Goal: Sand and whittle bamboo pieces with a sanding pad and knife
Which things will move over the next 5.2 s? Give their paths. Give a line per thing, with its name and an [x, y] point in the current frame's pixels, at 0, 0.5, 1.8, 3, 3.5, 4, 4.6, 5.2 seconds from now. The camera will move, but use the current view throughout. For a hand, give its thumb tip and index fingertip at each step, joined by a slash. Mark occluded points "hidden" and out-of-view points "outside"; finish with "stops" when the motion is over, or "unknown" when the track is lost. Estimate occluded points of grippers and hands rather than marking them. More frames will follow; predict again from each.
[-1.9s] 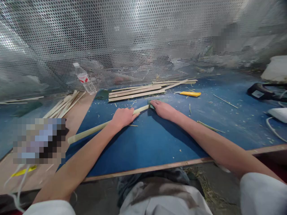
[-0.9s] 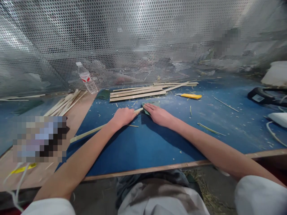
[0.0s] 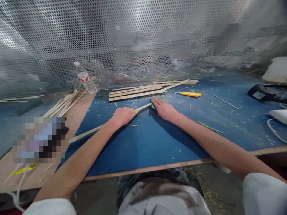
green sanding pad: [154, 104] [147, 108] [148, 107] [145, 109] [148, 107] [156, 103] [148, 108] [153, 105]
right hand: [155, 108]/[148, 102] [150, 111]/[143, 104] [150, 112]/[144, 105] [148, 114]/[142, 106] [150, 113]/[144, 104] [155, 107]/[152, 101] [149, 114]/[145, 105] [153, 110]/[149, 102]

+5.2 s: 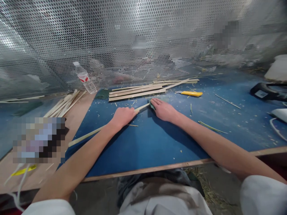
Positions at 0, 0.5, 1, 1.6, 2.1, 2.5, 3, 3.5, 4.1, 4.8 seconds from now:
pale bamboo strip: [114, 122] [114, 122] [114, 123] [114, 123] [116, 120] [115, 120] [115, 122] [106, 116] [108, 116] [117, 112]
green sanding pad: [153, 105] [154, 104] [151, 105] [149, 106] [156, 102] [157, 102] [153, 105] [153, 105] [154, 104] [156, 113]
left hand: [138, 112]/[131, 113] [138, 112]/[131, 113] [138, 113]/[132, 113] [139, 115]/[133, 113] [140, 114]/[133, 112] [140, 114]/[133, 112] [140, 114]/[133, 112] [128, 108]/[123, 107] [129, 109]/[123, 108] [135, 108]/[136, 110]

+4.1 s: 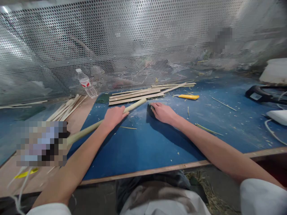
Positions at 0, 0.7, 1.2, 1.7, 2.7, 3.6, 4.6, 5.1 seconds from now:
pale bamboo strip: [108, 120] [117, 116] [172, 83] [198, 95] [204, 98] stops
green sanding pad: [152, 107] [153, 116] stops
green split bamboo piece: [136, 99] [136, 99] [136, 99] [136, 99] [130, 90] [130, 102] [134, 126] [138, 124]
yellow utility knife: [187, 97] [187, 97] [187, 97] [187, 97] [183, 97] [147, 118] [165, 97] [172, 90]
left hand: [128, 113]/[123, 112] [134, 112]/[135, 114] [126, 108]/[130, 101] [126, 103]/[125, 101] [124, 97]/[134, 109] [135, 104]/[140, 103] [146, 122]/[146, 110] [147, 126]/[147, 122]
right hand: [152, 109]/[149, 106] [147, 114]/[147, 110] [188, 93]/[189, 94] [209, 101]/[214, 100] [185, 100]/[185, 98] [141, 124]/[140, 116] [162, 99]/[160, 93] [163, 94]/[161, 93]

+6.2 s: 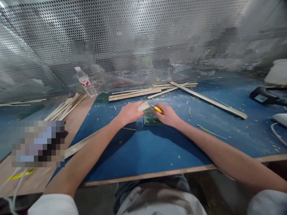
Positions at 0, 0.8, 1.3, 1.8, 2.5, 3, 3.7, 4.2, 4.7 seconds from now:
green sanding pad: [152, 119] [162, 103] stops
green split bamboo piece: [110, 128] [108, 128] [109, 126] [109, 127] [113, 127] [112, 128] [111, 128] [119, 139] [127, 152]
yellow utility knife: [157, 109] [160, 103] [153, 111] [153, 115] [154, 116] [154, 118] [154, 115] [152, 112] [148, 110]
left hand: [146, 112]/[141, 111] [144, 112]/[139, 113] [145, 110]/[138, 111] [145, 113]/[142, 114] [147, 115]/[145, 115] [147, 118]/[147, 117] [145, 115]/[145, 114] [149, 113]/[147, 113] [143, 108]/[142, 111]
right hand: [153, 109]/[154, 111] [156, 106]/[158, 105] [150, 114]/[151, 114] [149, 115]/[151, 116] [151, 118]/[154, 119] [151, 120]/[155, 121] [151, 116]/[154, 118] [151, 113]/[151, 112] [144, 111]/[146, 113]

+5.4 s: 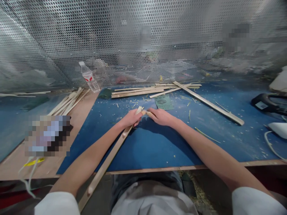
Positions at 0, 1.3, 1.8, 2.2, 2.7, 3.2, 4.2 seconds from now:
right hand: [147, 114]/[148, 116] [147, 117]/[144, 111] stops

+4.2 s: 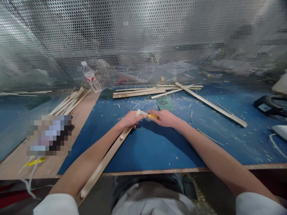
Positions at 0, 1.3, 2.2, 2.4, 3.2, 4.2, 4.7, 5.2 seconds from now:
right hand: [150, 118]/[147, 113] [149, 118]/[146, 113] [148, 118]/[146, 113] [148, 117]/[146, 112] [148, 117]/[147, 112] [150, 117]/[151, 114] stops

